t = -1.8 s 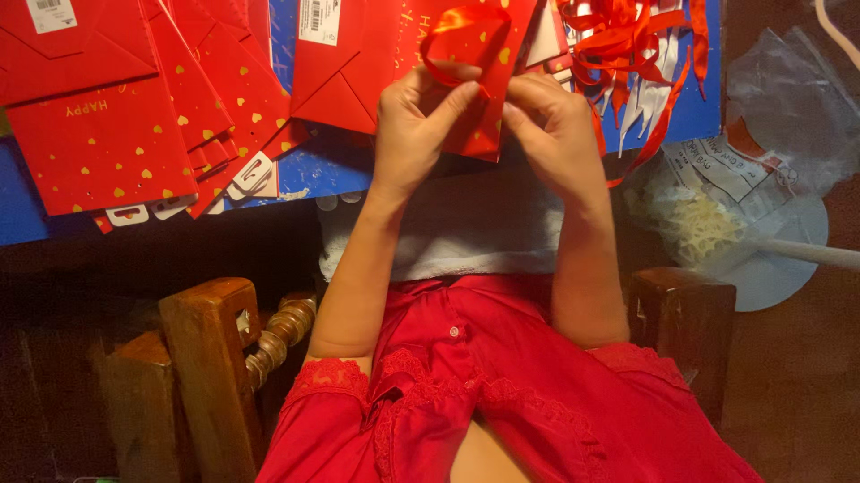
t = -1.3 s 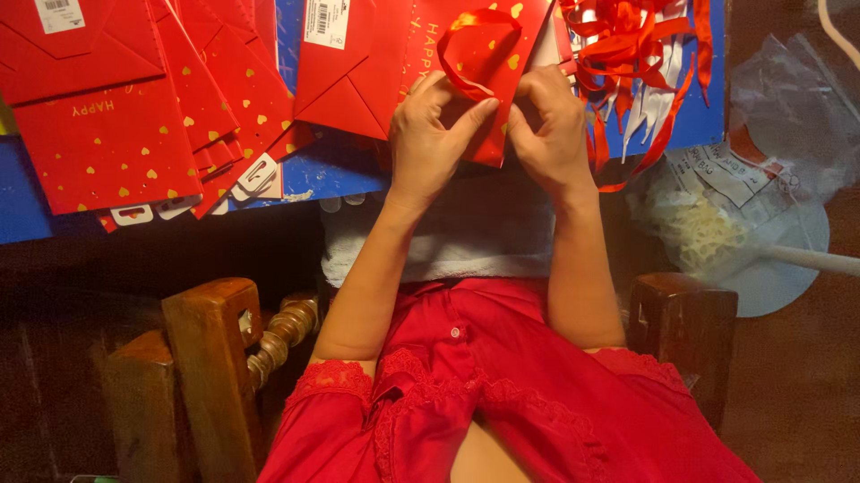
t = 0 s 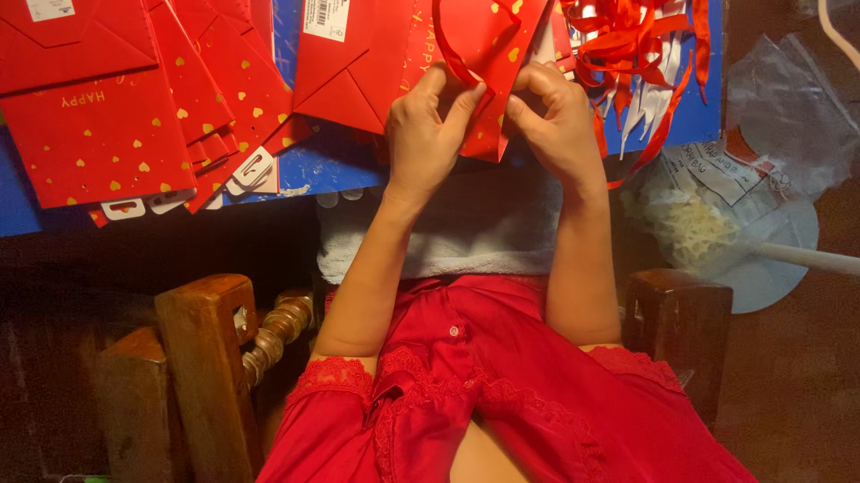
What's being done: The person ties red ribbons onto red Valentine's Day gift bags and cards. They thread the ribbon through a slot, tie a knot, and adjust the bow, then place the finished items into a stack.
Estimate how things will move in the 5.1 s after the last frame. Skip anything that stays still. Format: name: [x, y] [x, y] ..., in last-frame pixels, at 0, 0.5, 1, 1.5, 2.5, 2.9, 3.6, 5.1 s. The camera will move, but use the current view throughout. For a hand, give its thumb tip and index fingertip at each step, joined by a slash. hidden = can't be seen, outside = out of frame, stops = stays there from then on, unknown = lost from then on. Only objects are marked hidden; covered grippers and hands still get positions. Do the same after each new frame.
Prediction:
red satin ribbon: [441, 32] [442, 35] [438, 34] [424, 38] [437, 62] [441, 63] [413, 43] [488, 105]
left hand: [481, 85]/[468, 79] [495, 91]/[467, 96] [490, 93]/[472, 70] [477, 71]/[468, 98] [440, 88]/[423, 54] [428, 34]/outside [390, 32]/outside [527, 16]/outside
right hand: [504, 98]/[504, 96] [507, 107]/[510, 102] [507, 104]/[509, 104] [505, 103]/[512, 100] [516, 95]/[500, 58] [510, 92]/[499, 67] [512, 91]/[500, 72] [543, 54]/outside

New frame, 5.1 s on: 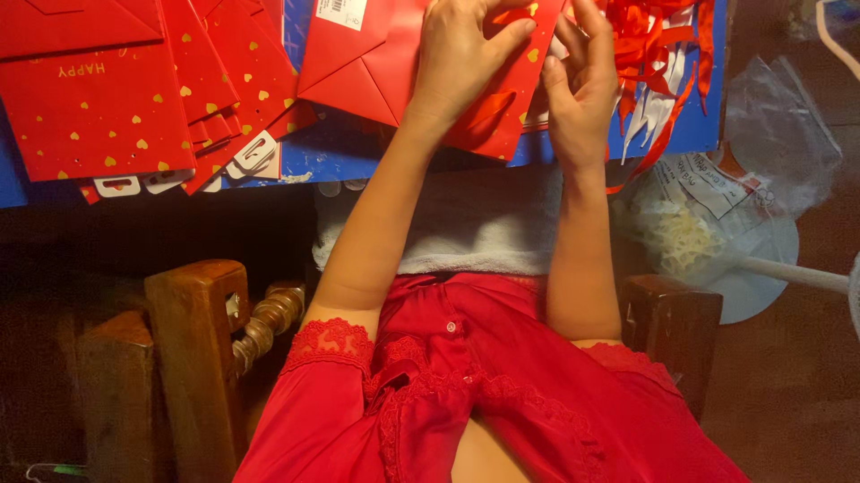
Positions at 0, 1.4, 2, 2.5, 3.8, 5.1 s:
red satin ribbon: [492, 105] [472, 112] [471, 112] [471, 112] [478, 96] [482, 70]
left hand: [535, 19]/outside [511, 29]/[502, 31] [512, 34]/[508, 32] [511, 30]/[503, 36] [514, 31]/[504, 36] [510, 20]/[505, 12]
right hand: [548, 58]/[580, 1] [548, 34]/[549, 31] [539, 35]/[538, 37] [528, 41]/[530, 24] [536, 32]/[540, 12] [561, 7]/[553, 14]

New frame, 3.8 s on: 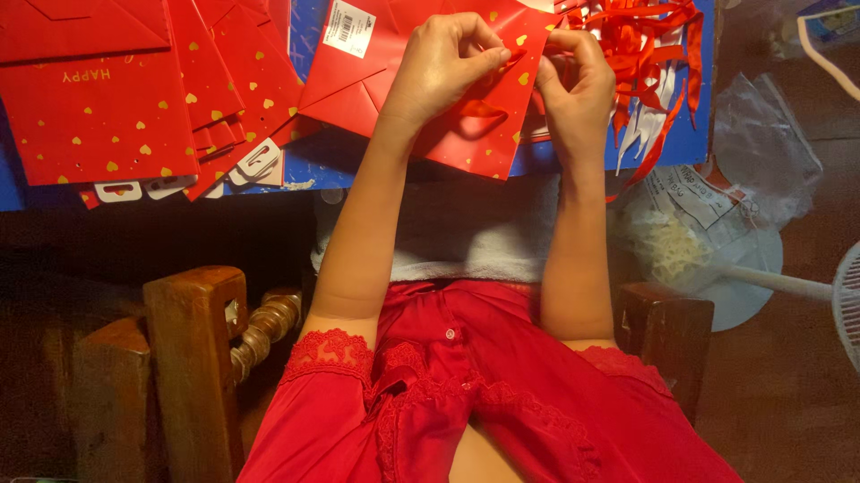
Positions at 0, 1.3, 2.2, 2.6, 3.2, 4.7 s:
red satin ribbon: [476, 107] [480, 83] [483, 66] [493, 72] [501, 75] [578, 91]
left hand: [511, 46]/[502, 50] [508, 36]/[503, 28] [485, 24]/[494, 6] [523, 78]/[517, 46] [538, 106]/[517, 39] [510, 78]/[494, 65]
right hand: [533, 47]/[537, 28] [557, 25]/[549, 31] [532, 48]/[529, 47] [556, 33]/[553, 39] [544, 45]/[541, 41] [594, 83]/[581, 60]

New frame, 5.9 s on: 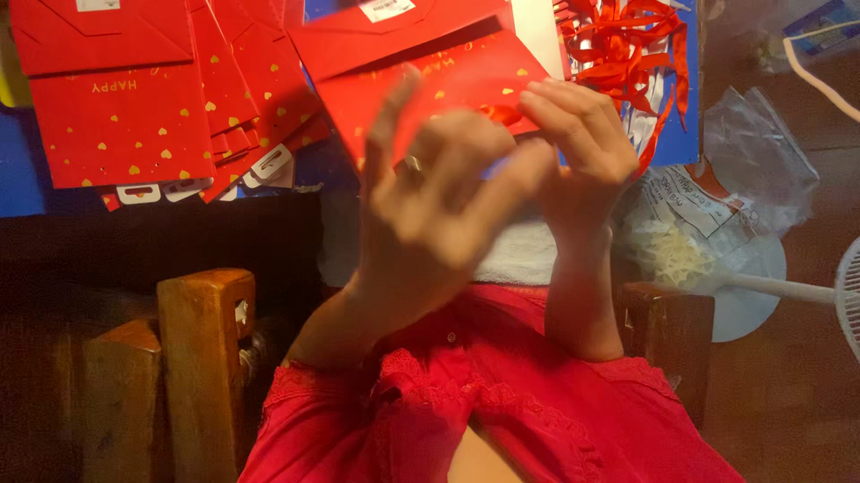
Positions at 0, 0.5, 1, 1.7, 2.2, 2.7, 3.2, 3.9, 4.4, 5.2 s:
red Valentine's gift bag with gold hearts: [430, 87] [463, 47] [434, 62] [419, 66] [415, 68] [418, 69] stops
red satin ribbon: hidden hidden hidden hidden hidden [571, 77] [525, 70] [477, 79] [547, 109] [646, 146]
left hand: [508, 176]/[530, 144] [520, 140]/[525, 103] [522, 128]/[505, 81] [513, 122]/[496, 67] [518, 109]/[503, 69] [530, 119]/[514, 77] [515, 95]/[532, 82] [432, 61]/[442, 38] [535, 118]/[540, 114] [524, 136]/[506, 71]
right hand: [537, 123]/[532, 97] [564, 114]/[557, 89] [535, 123]/[513, 117] [546, 133]/[526, 129] [609, 86]/[609, 74] [559, 85]/[566, 58] [518, 136]/[518, 105] [553, 122]/[551, 102] [562, 130]/[567, 110] [681, 132]/[676, 110]

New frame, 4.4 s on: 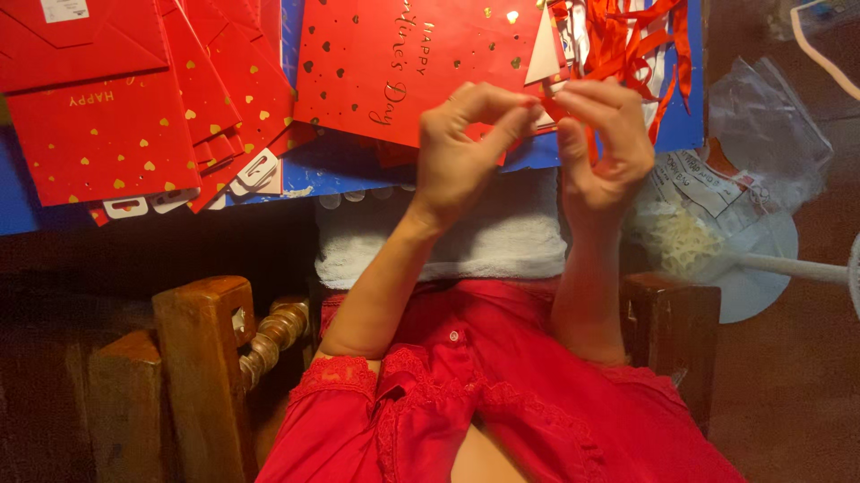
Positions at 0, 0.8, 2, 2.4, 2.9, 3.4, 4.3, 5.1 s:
red satin ribbon: [542, 98] [646, 133] [481, 103] [487, 106] [490, 110] [482, 103] [474, 91] [452, 89]
left hand: [529, 108]/[534, 103] [520, 125]/[498, 58] [474, 103]/[473, 95] [479, 99]/[477, 92] [484, 108]/[483, 97] [476, 100]/[474, 95] [480, 105]/[478, 86] [438, 76]/[444, 81]
right hand: [558, 119]/[562, 98] [682, 117]/[678, 93] [489, 111]/[496, 107] [496, 111]/[503, 103] [503, 102]/[509, 94] [494, 113]/[493, 99] stops

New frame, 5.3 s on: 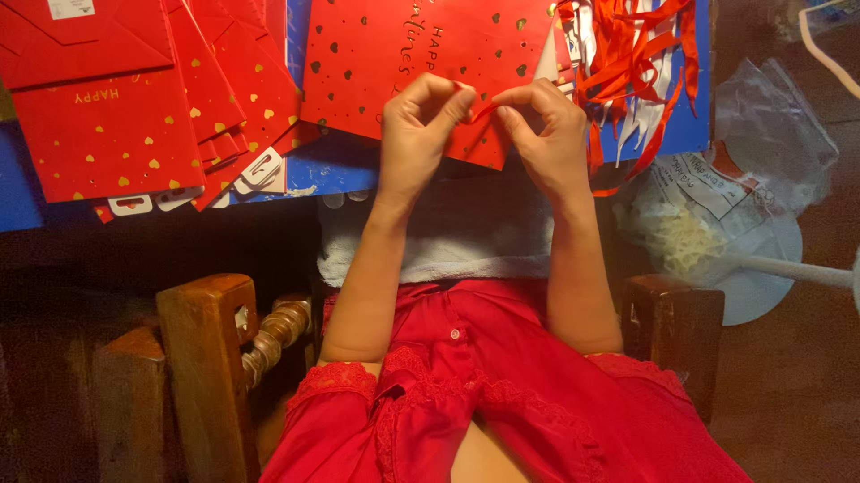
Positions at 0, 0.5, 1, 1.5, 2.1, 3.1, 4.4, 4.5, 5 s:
red satin ribbon: [469, 102] [468, 86] [450, 74] [508, 54] [491, 59] [502, 70] [468, 62] [460, 57] [465, 37]
left hand: [474, 90]/[471, 99] [497, 118]/[489, 95] [475, 91]/[467, 93] [492, 105]/[483, 82] [499, 106]/[468, 98] [484, 112]/[487, 88] [487, 85]/[475, 85] [482, 82]/[470, 85] [491, 87]/[479, 84]
right hand: [501, 109]/[501, 101] [502, 107]/[504, 99] [501, 107]/[500, 102] [500, 106]/[504, 100] [500, 109]/[501, 101] [509, 111]/[518, 92] [505, 110]/[508, 103] stops

